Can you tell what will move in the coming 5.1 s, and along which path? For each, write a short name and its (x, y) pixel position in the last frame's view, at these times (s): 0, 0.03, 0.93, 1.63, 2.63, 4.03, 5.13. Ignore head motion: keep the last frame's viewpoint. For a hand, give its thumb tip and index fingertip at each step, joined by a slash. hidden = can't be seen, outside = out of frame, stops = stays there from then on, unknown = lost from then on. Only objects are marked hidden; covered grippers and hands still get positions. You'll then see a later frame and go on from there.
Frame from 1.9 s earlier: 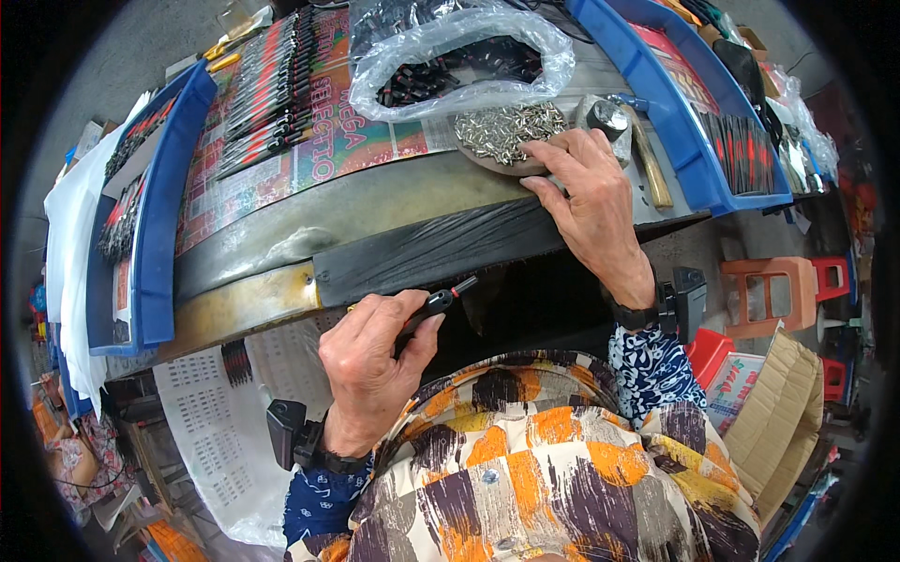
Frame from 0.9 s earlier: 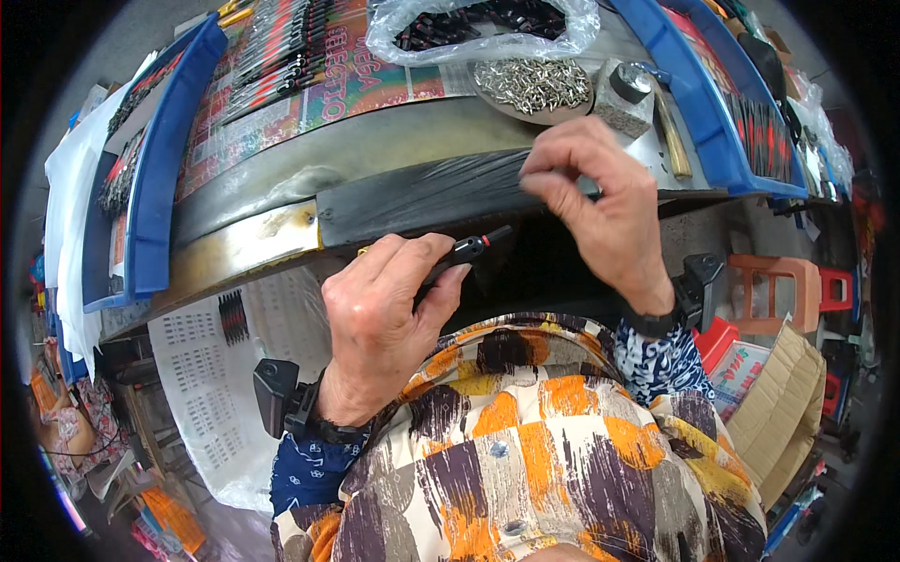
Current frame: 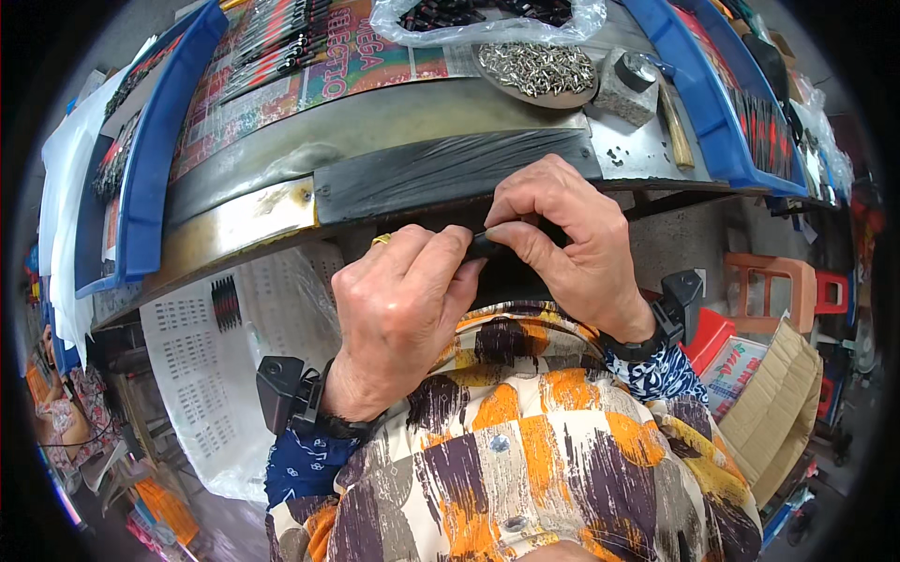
black and red slim hand tool: (475, 247) (475, 248) (479, 245) (484, 237) (467, 196) (458, 220) (487, 226)
left hand: (466, 264)/(465, 236) (467, 264)/(465, 236) (469, 262)/(470, 234) (467, 261)/(472, 227) (458, 218)/(458, 191) (458, 239)/(447, 213) (476, 248)/(477, 225)
right hand: (491, 232)/(503, 216) (491, 232)/(503, 216) (492, 241)/(493, 222) (493, 231)/(479, 234) (559, 123)/(566, 103) (558, 136)/(558, 123) (507, 228)/(523, 212)

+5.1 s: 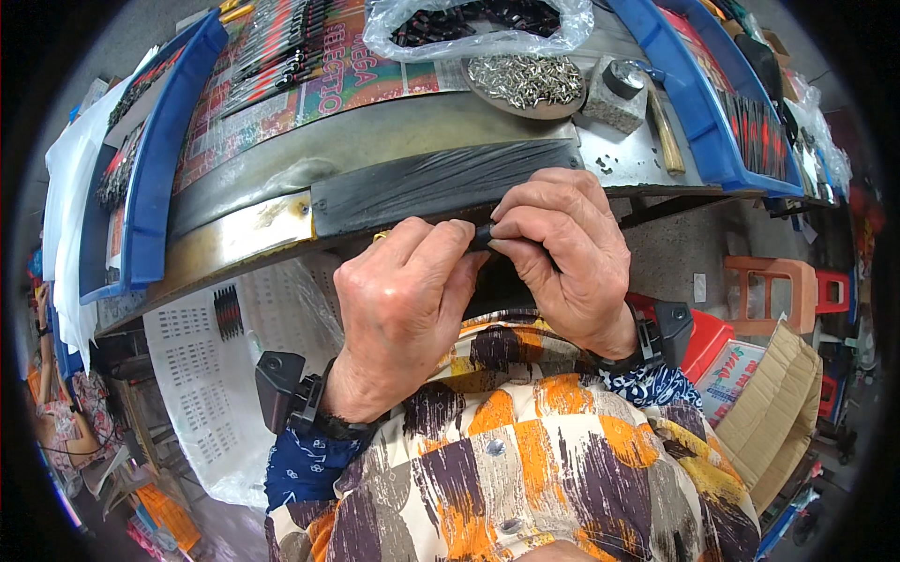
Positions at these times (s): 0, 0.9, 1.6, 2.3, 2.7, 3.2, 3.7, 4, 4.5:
black and red slim hand tool: (477, 237) (475, 227) (478, 239) (463, 226) (343, 135) (269, 63) (284, 60) (282, 63) hidden
left hand: (467, 258)/(467, 236) (463, 251)/(463, 223) (466, 255)/(469, 227) (458, 243)/(451, 222) (350, 143)/(335, 124) (267, 76)/(265, 62) (282, 67)/(284, 51) (283, 68)/(286, 51) (209, 80)/(212, 71)
right hand: (495, 239)/(510, 223) (486, 222)/(494, 215) (487, 220)/(478, 231) (504, 199)/(491, 202) (554, 156)/(545, 148) (561, 147)/(555, 141) (565, 152)/(559, 145) (567, 150)/(558, 144) (575, 153)/(569, 144)

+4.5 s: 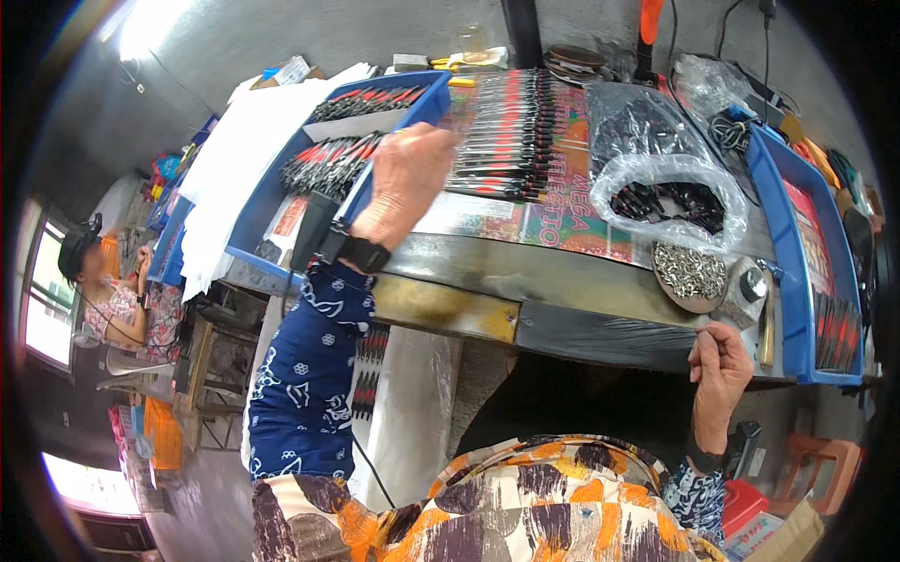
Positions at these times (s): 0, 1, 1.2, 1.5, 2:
left hand: (447, 149)/(450, 141) (348, 150)/(342, 148) (338, 149)/(328, 148) (324, 138)/(319, 139) (324, 124)/(321, 116)
right hand: (703, 335)/(701, 328) (703, 347)/(701, 339) (695, 346)/(692, 338) (709, 337)/(709, 330) (825, 304)/(826, 299)

